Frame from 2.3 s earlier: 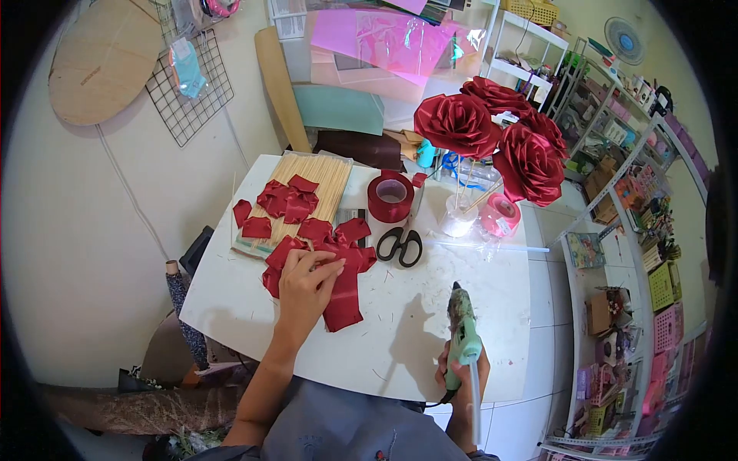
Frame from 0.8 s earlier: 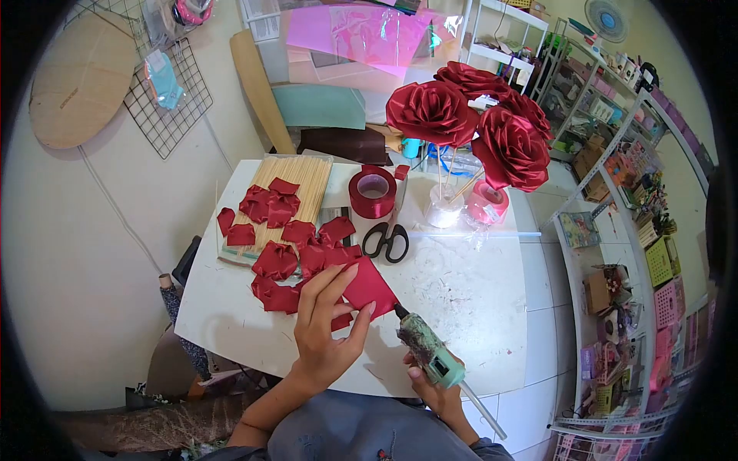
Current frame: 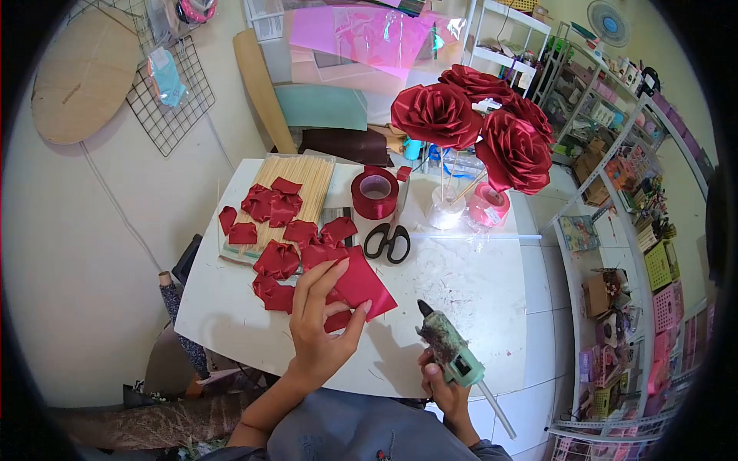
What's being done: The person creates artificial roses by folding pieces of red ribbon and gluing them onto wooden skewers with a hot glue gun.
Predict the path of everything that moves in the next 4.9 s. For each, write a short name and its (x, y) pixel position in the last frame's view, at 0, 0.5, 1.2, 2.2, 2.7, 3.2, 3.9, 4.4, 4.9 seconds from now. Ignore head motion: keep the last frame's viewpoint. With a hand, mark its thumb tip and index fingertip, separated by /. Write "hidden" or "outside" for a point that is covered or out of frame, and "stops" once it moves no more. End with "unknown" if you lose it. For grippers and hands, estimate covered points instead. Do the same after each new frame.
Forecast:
mint green hot glue gun: (451, 349) (431, 350) (441, 344) (439, 325) (446, 315) stops
red satin ribbon piece: (363, 285) (369, 291) (380, 326) (373, 307) (383, 312) (430, 322) (426, 327) (417, 335) (416, 335)
left hand: (366, 302)/(345, 261) (371, 307)/(354, 269) (368, 334)/(390, 284) (365, 321)/(370, 266) (370, 322)/(377, 266) (426, 330)/(435, 281) (423, 333)/(434, 287) (417, 317)/(427, 286) (416, 315)/(429, 290)
right hand: (419, 364)/(420, 361) (405, 367)/(410, 362) (413, 365)/(418, 350) (426, 347)/(443, 327) (451, 326)/(471, 297) (453, 313)/(454, 297) (447, 321)/(444, 308) (451, 329)/(432, 313) (439, 321)/(462, 279)

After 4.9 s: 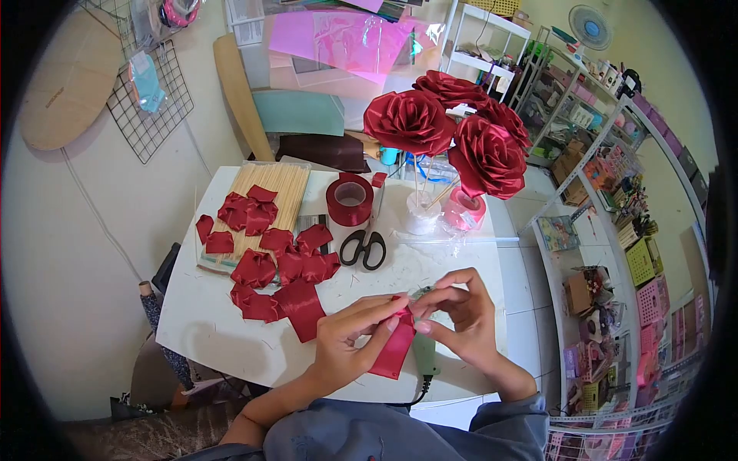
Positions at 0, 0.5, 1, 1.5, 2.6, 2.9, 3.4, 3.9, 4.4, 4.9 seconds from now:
red satin ribbon piece: (393, 341) (396, 339) (395, 340) (397, 340) (391, 319) (391, 315) (391, 313) (391, 314) (381, 308) (382, 321)
left hand: (392, 321)/(404, 297) (398, 340)/(411, 301) (397, 342)/(413, 303) (399, 343)/(414, 299) (385, 329)/(373, 275) (387, 326)/(374, 275) (390, 324)/(374, 278) (388, 327)/(373, 276) (379, 318)/(355, 268) (381, 330)/(372, 272)
right hand: (416, 327)/(438, 284) (411, 322)/(428, 288) (412, 327)/(424, 289) (412, 326)/(422, 287) (412, 358)/(410, 341) (404, 347)/(410, 332) (401, 340)/(413, 317) (401, 337)/(420, 310) (393, 341)/(389, 326) (400, 342)/(399, 340)

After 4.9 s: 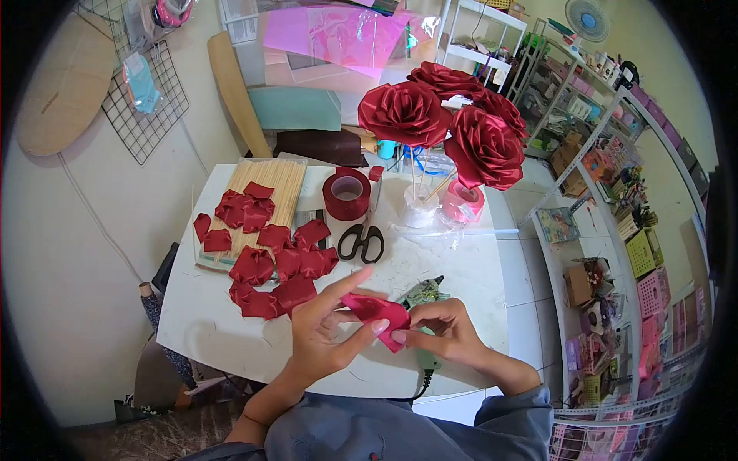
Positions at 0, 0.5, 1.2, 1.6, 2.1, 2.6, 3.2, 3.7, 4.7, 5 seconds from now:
mint green hot glue gun: (421, 302) (421, 302) (421, 302) (415, 313) (455, 317) (428, 340) (418, 337) (423, 333) (417, 339) (439, 315)
red satin ribbon piece: (381, 316) (398, 314) (396, 323) (372, 305) (357, 304) (369, 304) (372, 308) (371, 308) (352, 298) (353, 303)
left hand: (380, 325)/(369, 266) (381, 329)/(380, 285) (393, 339)/(402, 286) (377, 318)/(378, 275) (346, 291)/(347, 265) (361, 300)/(366, 281) (366, 309)/(372, 287) (363, 310)/(370, 288) (344, 302)/(339, 273) (344, 302)/(329, 264)
right hand: (399, 336)/(399, 335) (419, 310)/(415, 306) (423, 302)/(423, 292) (407, 351)/(440, 316) (437, 347)/(447, 327) (402, 364)/(404, 347) (393, 358)/(396, 341) (397, 354)/(402, 338) (397, 361)/(404, 344) (420, 338)/(431, 327)

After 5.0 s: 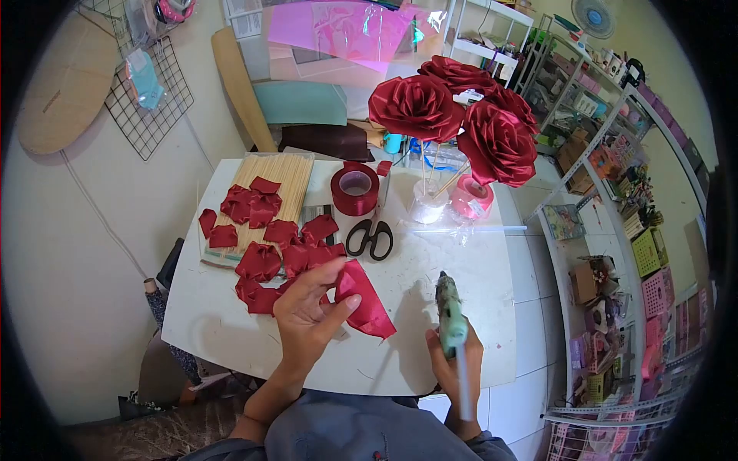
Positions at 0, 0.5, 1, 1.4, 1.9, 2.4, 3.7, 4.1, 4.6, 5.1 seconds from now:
mint green hot glue gun: (451, 313) (425, 332) stops
red satin ribbon piece: (363, 301) (363, 307) (410, 338) (401, 340) (408, 344) (401, 335) (399, 337) (398, 336) (397, 328) (412, 306)
left hand: (354, 300)/(339, 261) (353, 305)/(343, 264) (407, 339)/(411, 308) (393, 322)/(401, 311) (400, 327)/(405, 312) (394, 319)/(384, 292) (393, 319)/(370, 282) (394, 320)/(377, 286) (386, 312)/(364, 282) (400, 332)/(384, 288)
right hand: (429, 335)/(440, 324) (429, 334)/(460, 307) (428, 315)/(426, 308) (423, 317)/(418, 305) (413, 319)/(412, 308) (409, 318)/(411, 298) (406, 319)/(410, 290) (406, 322)/(407, 295) (402, 334)/(403, 291) (412, 321)/(415, 279)

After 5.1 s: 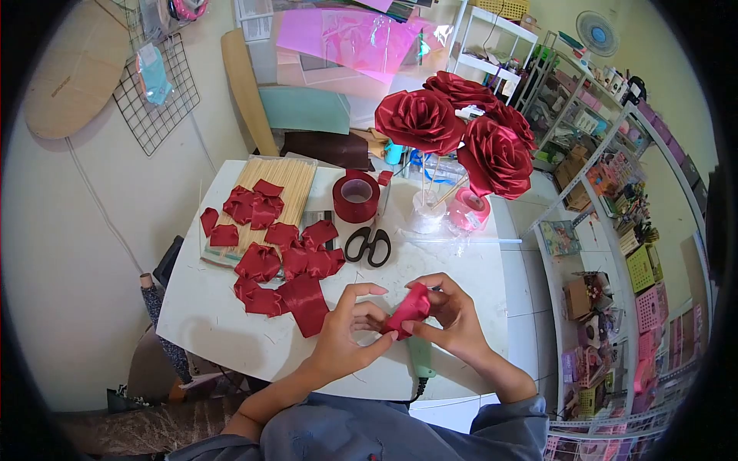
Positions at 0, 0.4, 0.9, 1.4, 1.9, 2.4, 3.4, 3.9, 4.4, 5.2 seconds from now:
mint green hot glue gun: (419, 337) (419, 337) (419, 337) (419, 337) (419, 337) (419, 337) (419, 337) (419, 337) (419, 337) (458, 329)
red satin ribbon piece: (408, 311) (404, 315) (406, 331) (398, 342) (393, 353) (395, 340) (386, 320) (395, 327) (241, 254) (230, 261)
left hand: (395, 336)/(382, 292) (398, 342)/(391, 305) (396, 347)/(403, 320) (394, 337)/(397, 327) (389, 340)/(394, 332) (388, 334)/(389, 331) (373, 318)/(371, 324) (378, 330)/(371, 326) (259, 251)/(245, 237) (308, 310)/(291, 293)
right hand: (407, 325)/(411, 285) (416, 315)/(413, 299) (418, 318)/(411, 301) (422, 329)/(402, 316) (414, 350)/(399, 325) (405, 338)/(419, 274) (389, 348)/(397, 281) (395, 347)/(394, 292) (412, 357)/(447, 322) (435, 349)/(438, 333)

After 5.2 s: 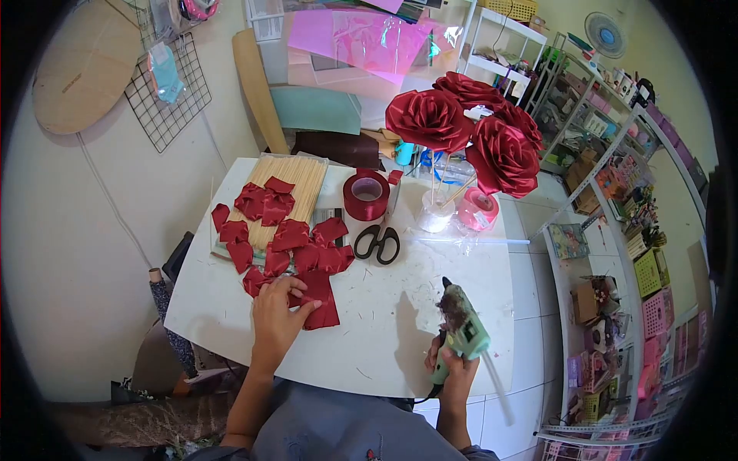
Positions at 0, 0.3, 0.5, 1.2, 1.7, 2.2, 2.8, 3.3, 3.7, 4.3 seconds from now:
mint green hot glue gun: (464, 324) (468, 327) (461, 329) (442, 347) (435, 344) (432, 344) (444, 342) (413, 353) stops
red satin ribbon piece: (316, 300) (316, 300) (317, 299) (361, 317) (376, 329) (376, 330) (372, 320) (349, 289) stops
left hand: (316, 306)/(300, 289) (315, 305)/(298, 287) (314, 301)/(300, 292) (354, 317)/(353, 301) (370, 334)/(380, 308) (372, 337)/(382, 308) (367, 326)/(373, 298) (349, 308)/(343, 278) (351, 309)/(347, 282) (352, 312)/(347, 285)
right hand: (441, 347)/(444, 331) (441, 344)/(442, 333) (435, 346)/(437, 337) (422, 365)/(423, 348) (409, 363)/(412, 351) (406, 363)/(410, 354) (415, 359)/(418, 346) (391, 370)/(403, 362) (389, 372)/(400, 368) (389, 372)/(398, 369)

